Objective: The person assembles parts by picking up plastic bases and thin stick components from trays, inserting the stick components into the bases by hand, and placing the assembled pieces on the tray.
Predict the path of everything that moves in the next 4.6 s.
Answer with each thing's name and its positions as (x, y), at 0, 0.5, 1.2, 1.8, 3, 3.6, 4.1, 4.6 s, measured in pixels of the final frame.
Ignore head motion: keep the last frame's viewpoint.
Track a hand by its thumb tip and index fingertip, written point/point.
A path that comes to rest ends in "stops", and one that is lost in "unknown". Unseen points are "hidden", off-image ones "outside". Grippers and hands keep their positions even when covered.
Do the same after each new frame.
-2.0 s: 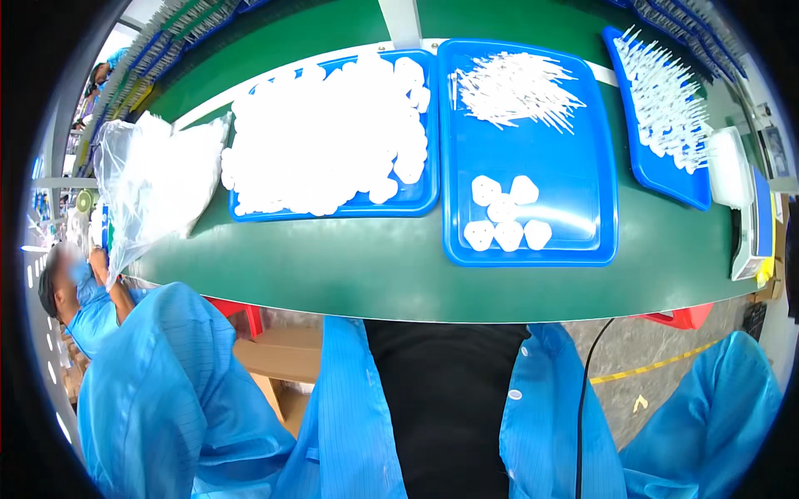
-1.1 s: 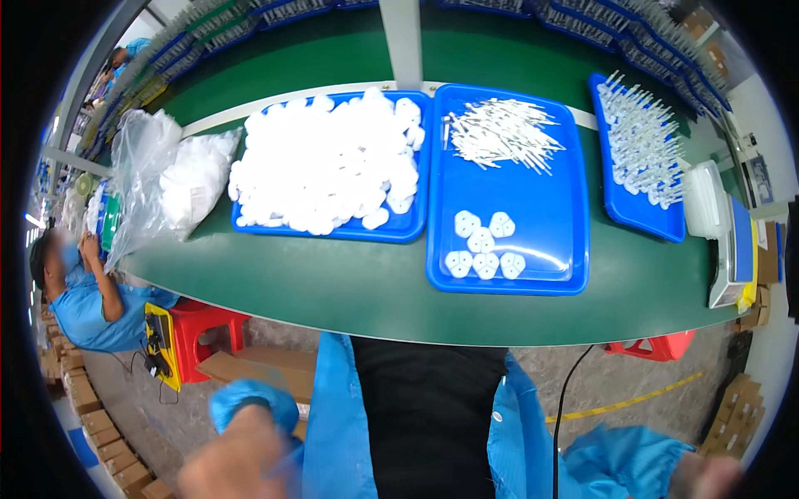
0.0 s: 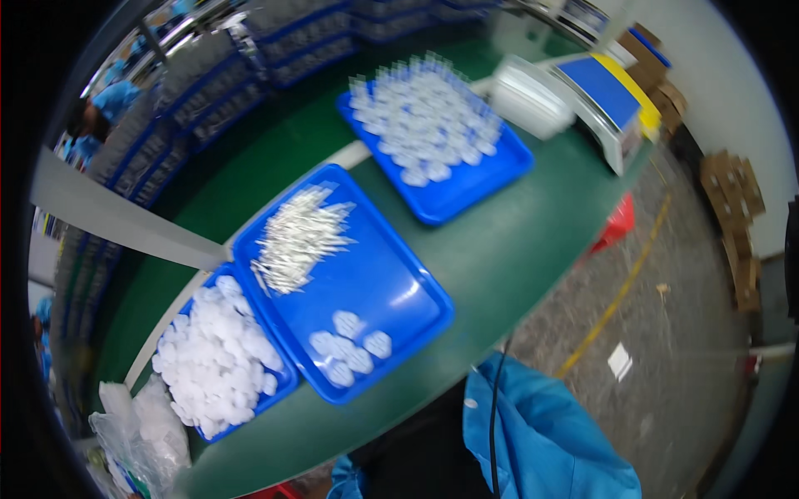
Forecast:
left hand: (310, 395)/(313, 392) (328, 413)/(327, 406) (387, 456)/(379, 439) (487, 491)/(516, 463) (365, 398)/(352, 375) (288, 391)/(240, 381) (290, 395)/(249, 388) (354, 367)/(346, 350)
right hand: (446, 325)/(446, 322) (530, 261)/(504, 260) (557, 321)/(551, 324) (440, 379)/(426, 371) (382, 262)/(372, 252) (333, 300)/(319, 292) (334, 279)/(323, 273) (335, 286)/(329, 279)

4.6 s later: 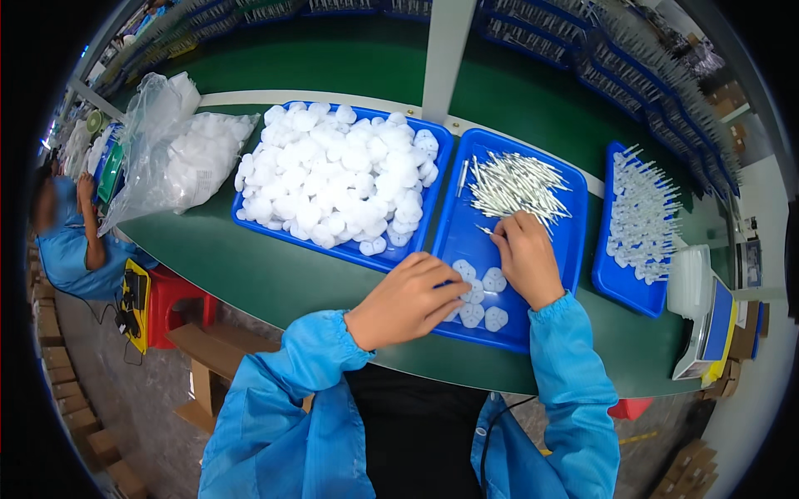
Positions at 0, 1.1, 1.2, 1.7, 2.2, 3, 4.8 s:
white plastic base: (494, 281) (486, 249) (485, 250) (489, 249) (491, 256) (486, 252) (492, 261)
thin white stick: (487, 231) (507, 273) (508, 271) (505, 268) (505, 269) stops
left hand: (458, 307)/(469, 290) (482, 263)/(486, 243) (479, 263)/(484, 245) (482, 264)/(488, 245) (485, 269)/(490, 251) (474, 266)/(475, 254) (481, 277)/(482, 261)
right hand: (499, 239)/(503, 230) (509, 284)/(509, 266) (507, 284)/(508, 265) (507, 281)/(511, 268) (507, 280)/(512, 263) (504, 281)/(509, 264) (506, 280)/(508, 272)

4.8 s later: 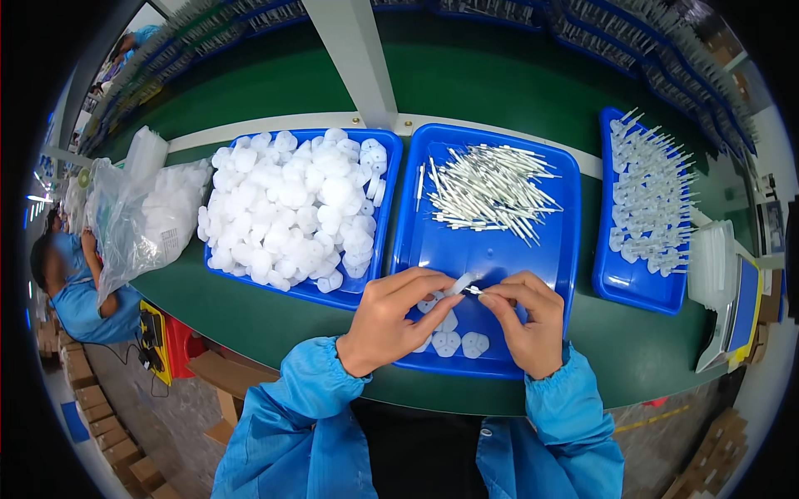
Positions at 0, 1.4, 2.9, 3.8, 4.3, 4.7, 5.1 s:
white plastic base: (461, 284) (474, 293) (467, 303) (441, 285) (446, 290) (452, 293) (454, 290)
thin white stick: (474, 291) (490, 310) hidden (454, 320) (452, 334) stops
left hand: (453, 301)/(450, 285) (458, 314)/(462, 294) (458, 322)/(473, 299) (443, 299)/(440, 275) (445, 298)/(448, 281) (450, 304)/(453, 286) (453, 303)/(454, 284)
right hand: (483, 301)/(484, 292) (481, 321)/(487, 303) (477, 320)/(483, 308) (456, 354)/(466, 321) (463, 365)/(470, 337) (516, 327)/(523, 316) (498, 247)/(500, 232)

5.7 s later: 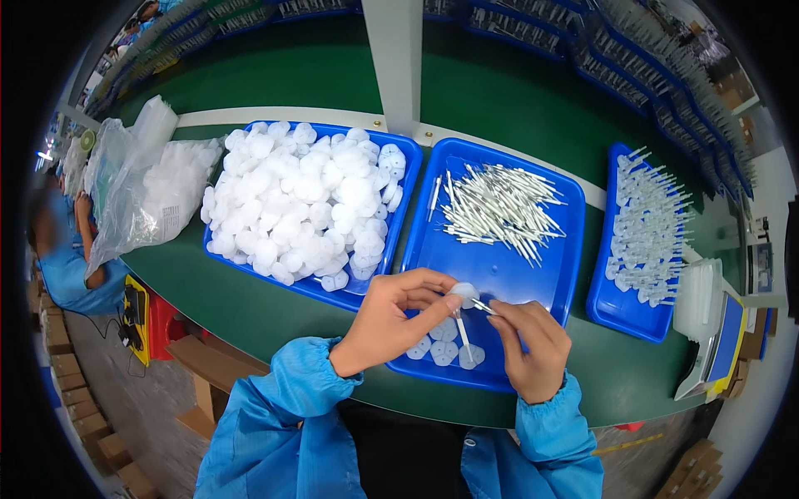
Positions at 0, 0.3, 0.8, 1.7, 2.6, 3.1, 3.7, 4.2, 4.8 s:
white plastic base: (463, 294) (462, 291) (457, 291) (466, 303) (468, 304) (482, 306) (467, 309) (456, 297) (464, 291)
thin white stick: (484, 307) (479, 306) (478, 307) (478, 311) (480, 310) (490, 326) (476, 328) (465, 329) (482, 327)
thin white stick: hidden hidden hidden hidden hidden hidden hidden (520, 250) (485, 304)
left hand: (453, 306)/(457, 290) (454, 303)/(456, 286) (450, 305)/(451, 286) (454, 319)/(456, 301) (457, 322)/(459, 309) (459, 326)/(475, 305) (466, 331)/(455, 305) (455, 310)/(458, 292) (451, 301)/(458, 283)
right hand: (494, 319)/(499, 298) (487, 321)/(494, 301) (482, 325)/(488, 310) (486, 321)/(486, 312) (488, 322)/(494, 311) (479, 336)/(488, 320) (467, 340)/(472, 322) (523, 254)/(525, 245) (488, 320)/(495, 297)

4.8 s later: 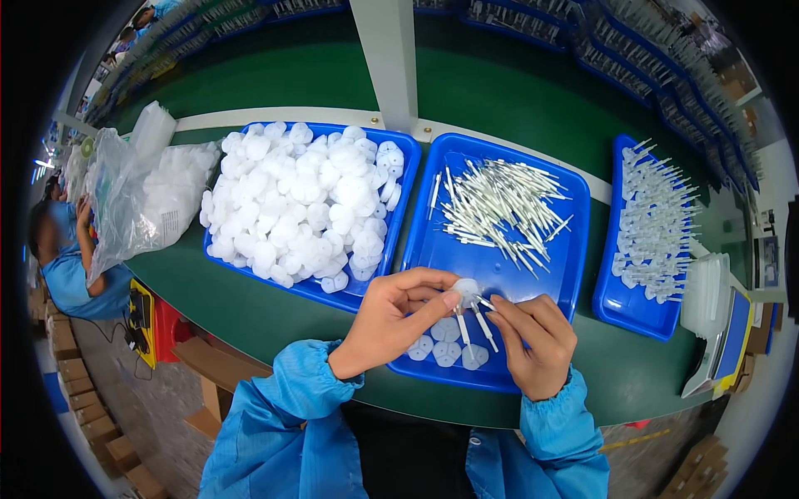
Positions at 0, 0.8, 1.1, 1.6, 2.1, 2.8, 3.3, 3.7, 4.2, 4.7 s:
white plastic base: (466, 291) (468, 293) (470, 301) (467, 302) (473, 303) (476, 307) (483, 316) (635, 301) (617, 290) (617, 290)
thin white stick: (463, 328) (476, 328) (472, 335) (473, 341) (477, 341) hidden hidden hidden hidden hidden
thin white stick: (487, 303) (484, 305) (483, 309) (482, 306) (486, 309) (500, 316) hidden hidden hidden hidden
left hand: (452, 301)/(460, 282) (457, 311)/(457, 293) (457, 316)/(459, 298) (459, 318)/(456, 302) (462, 321)/(462, 304) (467, 329)/(484, 311) (469, 341)/(488, 320) (431, 340)/(443, 316) (432, 330)/(443, 306) (435, 322)/(444, 301)
right hand: (491, 319)/(497, 297) (489, 320)/(494, 306) (490, 322)/(492, 310) (496, 318)/(500, 303) (493, 323)/(495, 309) (484, 331)/(491, 313) (491, 334)/(500, 323) (646, 313)/(647, 303) (531, 280)/(537, 264) (462, 234)/(467, 200)

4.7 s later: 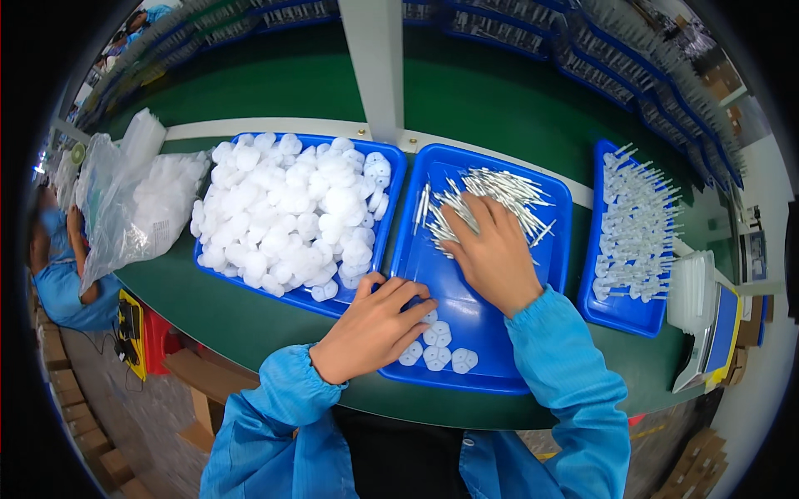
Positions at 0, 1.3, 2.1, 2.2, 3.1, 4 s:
white plastic base: (427, 313) (436, 299) (443, 297) (443, 296) (449, 307) (465, 314)
thin white stick: hidden (485, 307) (462, 313) (465, 311) (466, 314) (477, 331)
bunch of thin white sticks: (472, 222) (486, 266) stops
left hand: (423, 328)/(431, 307) (433, 313)/(441, 286) (438, 310)/(437, 294) (437, 311)/(435, 294) (443, 325)/(443, 312) (448, 331)/(453, 309)
right hand: (447, 242)/(450, 208) (489, 319)/(490, 298) (471, 328)/(475, 313) (472, 324)/(478, 311) (479, 325)/(479, 314) (468, 342)/(476, 324)

